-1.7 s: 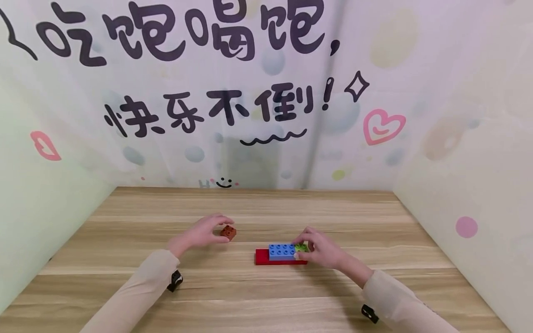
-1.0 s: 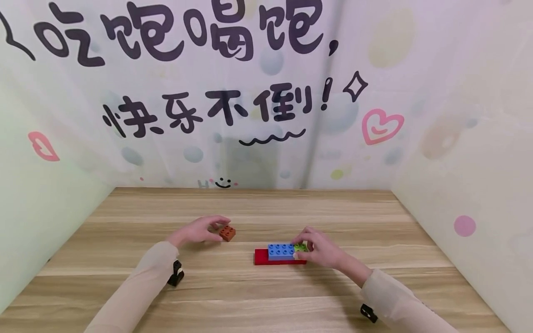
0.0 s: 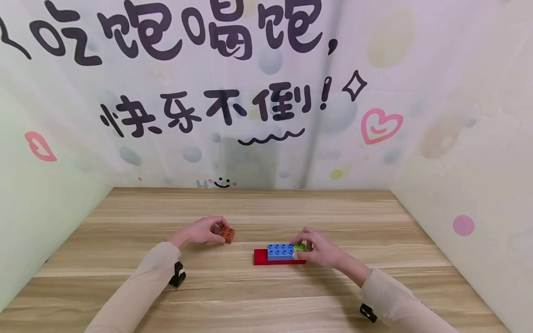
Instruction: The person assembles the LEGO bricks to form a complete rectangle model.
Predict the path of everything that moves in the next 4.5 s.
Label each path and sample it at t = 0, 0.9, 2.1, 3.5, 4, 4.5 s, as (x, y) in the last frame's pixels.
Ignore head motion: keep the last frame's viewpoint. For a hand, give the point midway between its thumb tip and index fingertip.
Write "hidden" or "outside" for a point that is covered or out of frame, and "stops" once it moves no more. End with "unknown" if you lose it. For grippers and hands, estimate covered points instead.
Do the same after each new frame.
small orange-brown LEGO brick: (227, 235) (234, 240) (244, 247) (259, 250) stops
left hand: (226, 235) (232, 241) (243, 248) (258, 252) stops

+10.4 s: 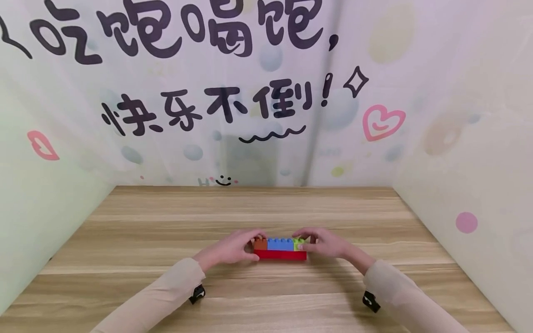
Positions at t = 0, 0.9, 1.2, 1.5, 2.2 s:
small orange-brown LEGO brick: (261, 244) (260, 240) (260, 238) (259, 236) (258, 229)
red, blue and green LEGO assembly: (281, 250) (279, 246) (278, 244) (277, 242) (275, 236)
left hand: (263, 247) (261, 244) (261, 243) (260, 240) (259, 233)
right hand: (294, 242) (291, 244) (290, 242) (289, 240) (287, 233)

